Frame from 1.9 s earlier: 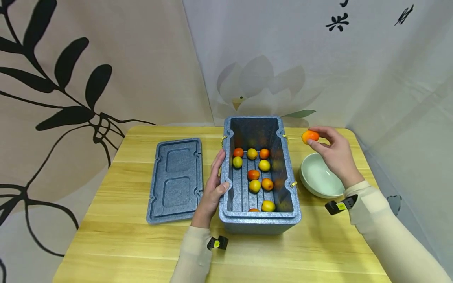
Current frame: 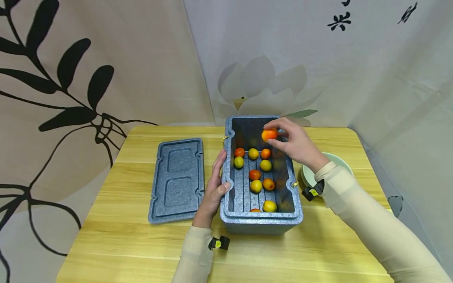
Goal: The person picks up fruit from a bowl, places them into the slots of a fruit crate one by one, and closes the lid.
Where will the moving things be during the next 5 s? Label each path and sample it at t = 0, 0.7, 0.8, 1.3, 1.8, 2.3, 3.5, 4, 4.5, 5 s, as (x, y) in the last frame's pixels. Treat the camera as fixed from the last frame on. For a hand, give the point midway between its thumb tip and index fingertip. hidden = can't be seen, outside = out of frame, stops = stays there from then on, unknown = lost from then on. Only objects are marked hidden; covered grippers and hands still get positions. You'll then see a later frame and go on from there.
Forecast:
small orange fruit: (269, 135) (266, 137) (264, 147) (250, 163) stops
blue-gray foam crate lid: (178, 178) (178, 178) (178, 178) (178, 178) (178, 178) (178, 178) (178, 178) (176, 179) (169, 186) (152, 199)
left hand: (223, 166) (223, 166) (223, 166) (223, 167) (211, 177) (167, 214) (142, 183) (147, 186) (139, 193) (113, 206)
right hand: (261, 135) (258, 137) (258, 137) (263, 141) (307, 162) (280, 258) (199, 186) (196, 188) (191, 192) (184, 202)

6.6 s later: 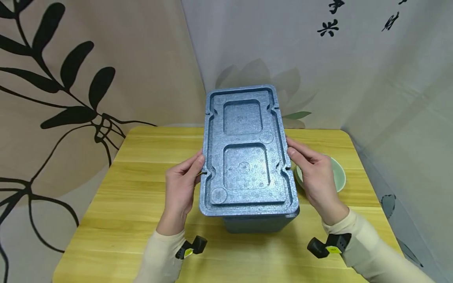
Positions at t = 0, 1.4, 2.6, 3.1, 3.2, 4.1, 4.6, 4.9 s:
blue-gray foam crate lid: (245, 145) (256, 119) (272, 143) (260, 146) (261, 146) (258, 153) stops
left hand: (199, 154) (209, 137) (204, 137) (214, 143) (217, 144) (219, 151) stops
right hand: (283, 143) (299, 128) (314, 135) (295, 139) (294, 140) (287, 149) stops

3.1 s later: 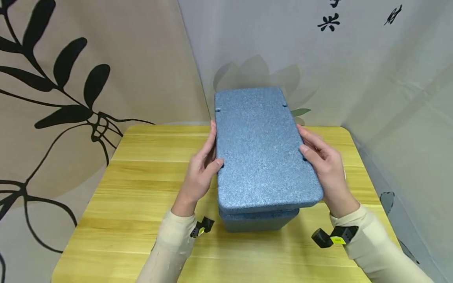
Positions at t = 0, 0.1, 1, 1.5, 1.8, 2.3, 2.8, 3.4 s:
blue-gray foam crate lid: (261, 145) (262, 145) (258, 152) stops
left hand: (214, 143) (216, 143) (218, 150) (218, 151) (218, 152) (218, 154) stops
right hand: (296, 137) (295, 139) (287, 148) (287, 150) stops

